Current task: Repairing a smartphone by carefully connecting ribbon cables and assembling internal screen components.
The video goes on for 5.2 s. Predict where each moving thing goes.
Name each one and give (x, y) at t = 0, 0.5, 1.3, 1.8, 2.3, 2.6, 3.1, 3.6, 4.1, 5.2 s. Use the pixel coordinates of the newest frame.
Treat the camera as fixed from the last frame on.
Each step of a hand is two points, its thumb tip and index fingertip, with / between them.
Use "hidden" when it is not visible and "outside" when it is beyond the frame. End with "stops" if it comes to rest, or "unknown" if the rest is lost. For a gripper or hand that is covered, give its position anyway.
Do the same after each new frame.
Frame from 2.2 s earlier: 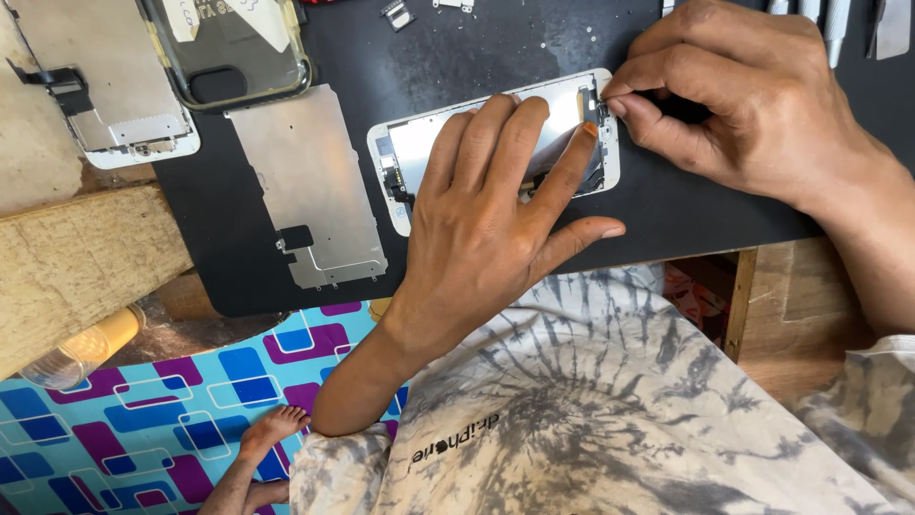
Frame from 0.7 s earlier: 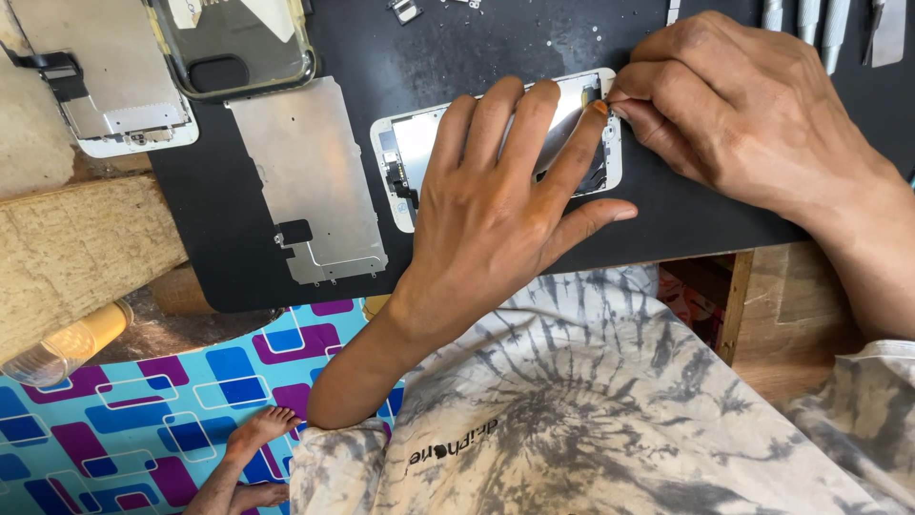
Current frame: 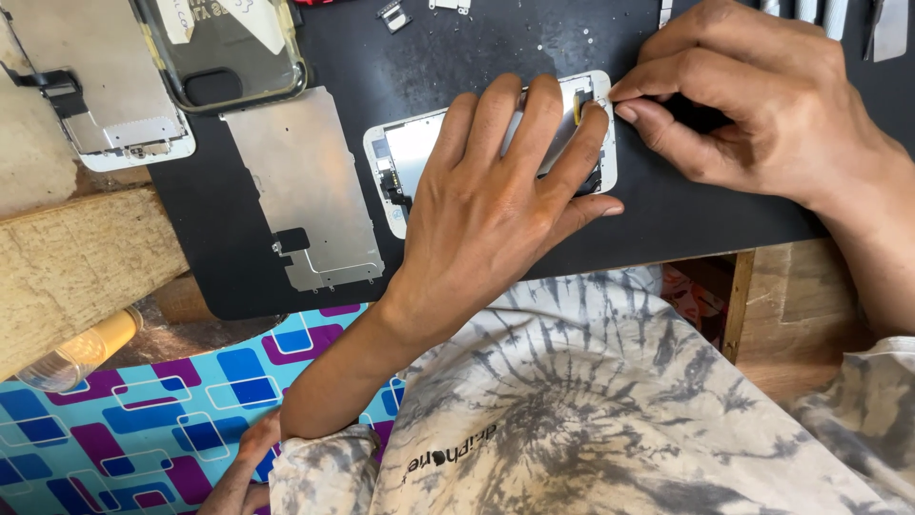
left hand: (616, 190)/(593, 107) (628, 204)/(593, 106) (630, 200)/(596, 112) (630, 197)/(597, 107) (636, 214)/(601, 104) (637, 219)/(594, 116) (634, 215)/(596, 117) (641, 206)/(597, 103) (632, 218)/(592, 103) (625, 222)/(590, 109)
right hand: (634, 100)/(634, 90) (632, 104)/(627, 99) (633, 107)/(624, 98) (632, 115)/(623, 106) (635, 101)/(633, 82) (618, 102)/(624, 89) (614, 99)/(625, 91) (609, 96)/(623, 88) (613, 97)/(626, 89) (624, 105)/(626, 97)

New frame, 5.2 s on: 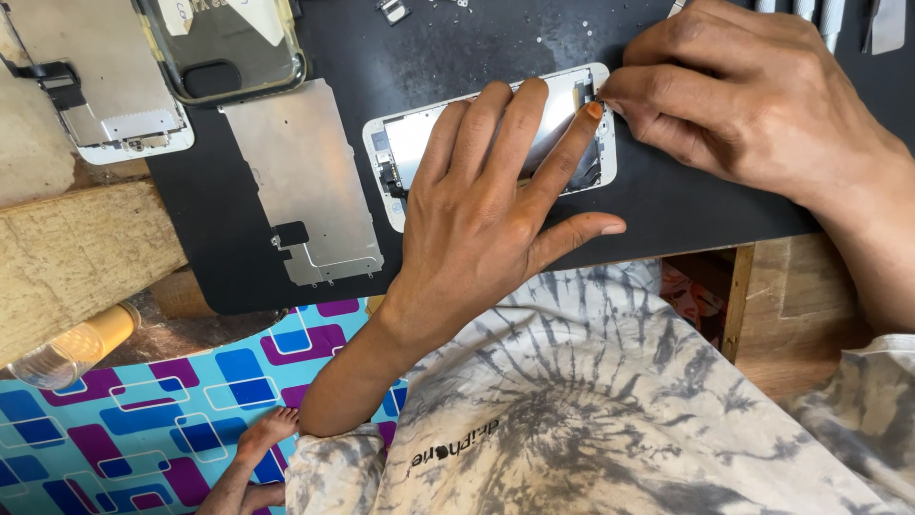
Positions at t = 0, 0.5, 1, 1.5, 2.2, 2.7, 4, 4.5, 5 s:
left hand: (624, 216)/(588, 104) (633, 207)/(590, 102) (638, 203)/(594, 102) (642, 215)/(595, 102) (642, 217)/(592, 103) (648, 203)/(588, 97) (634, 214)/(590, 92) (647, 215)/(590, 93) (648, 206)/(597, 92)
right hand: (622, 100)/(624, 93) (628, 101)/(625, 90) (628, 100)/(616, 100) (631, 99)/(622, 94) (626, 95)/(626, 97) (626, 105)/(619, 96) (633, 97)/(627, 96) (630, 89)/(624, 88) (638, 81)/(635, 82)

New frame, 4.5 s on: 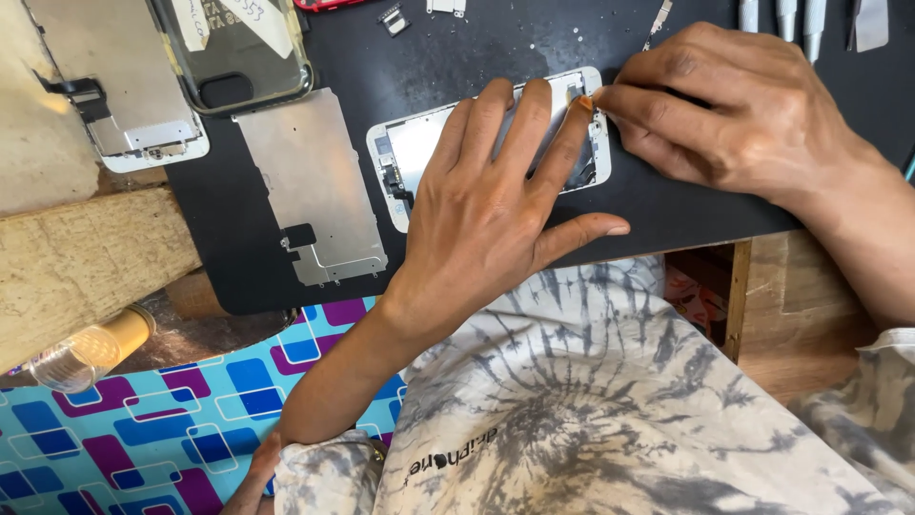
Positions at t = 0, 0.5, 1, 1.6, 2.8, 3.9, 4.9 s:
left hand: (633, 214)/(575, 101) (631, 206)/(581, 100) (634, 204)/(578, 102) (627, 199)/(579, 100) (631, 184)/(582, 94) (606, 191)/(582, 99) (623, 200)/(583, 86)

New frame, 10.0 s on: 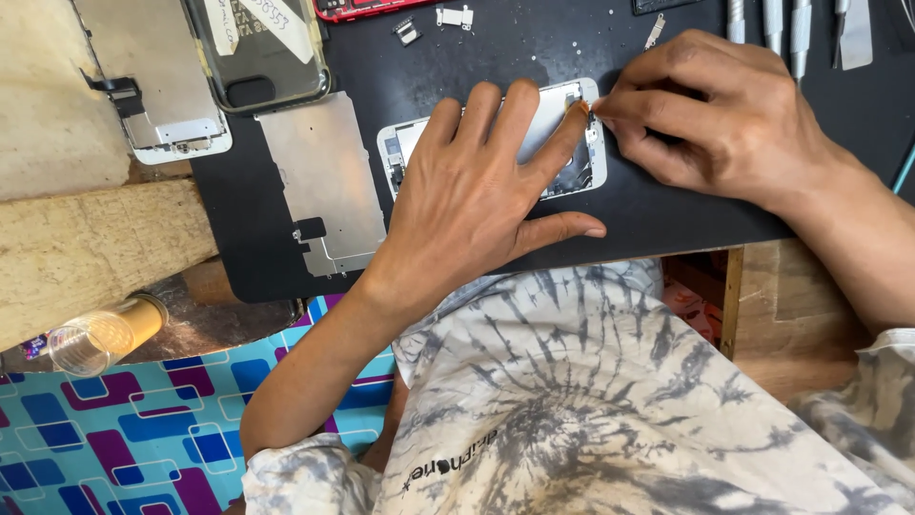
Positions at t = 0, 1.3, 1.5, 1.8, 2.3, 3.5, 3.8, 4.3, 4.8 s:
small black sensor ribbon cable: (590, 109) (579, 114) (577, 114) (575, 114) (576, 110) (575, 107) (577, 108) (574, 106) (569, 109)
left hand: (613, 215)/(576, 93) (590, 181)/(563, 112) (591, 182)/(563, 113) (590, 182)/(560, 113) (591, 176)/(564, 104) (592, 196)/(555, 92) (590, 199)/(552, 95) (598, 207)/(553, 96) (597, 204)/(549, 96)
right hand: (617, 107)/(615, 108) (601, 107)/(599, 98) (595, 105)/(598, 98) (592, 99)/(597, 93) (589, 101)/(595, 94) (600, 102)/(597, 96) (603, 107)/(598, 100) (605, 104)/(594, 100) (598, 109)/(586, 102)

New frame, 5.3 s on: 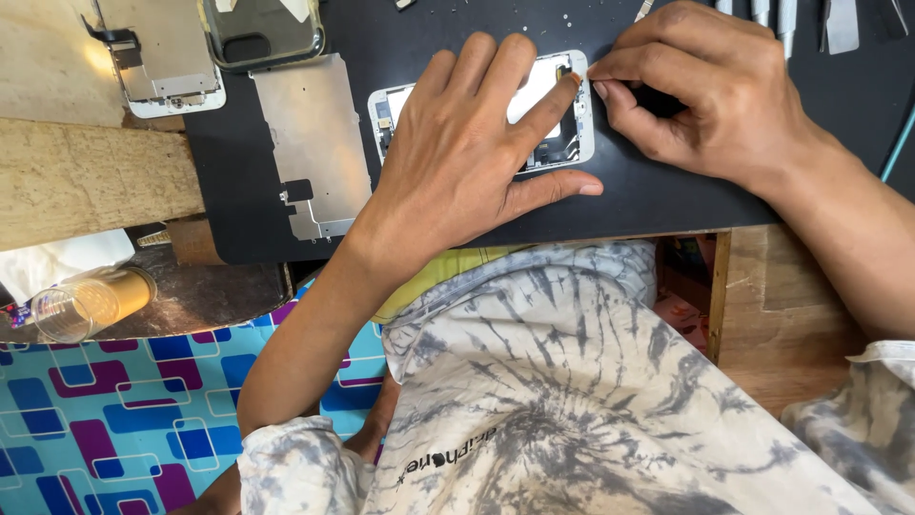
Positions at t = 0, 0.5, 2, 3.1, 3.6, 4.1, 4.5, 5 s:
left hand: (605, 171)/(565, 68) (603, 167)/(566, 72) (590, 172)/(566, 76) (592, 162)/(555, 66) (595, 165)/(549, 61) (593, 179)/(556, 62) (600, 189)/(559, 72) (601, 181)/(561, 76)
right hand: (610, 77)/(602, 70) (607, 82)/(602, 73) (590, 76)/(600, 69) (586, 79)/(597, 67) (601, 77)/(604, 64) (607, 88)/(601, 77) stops

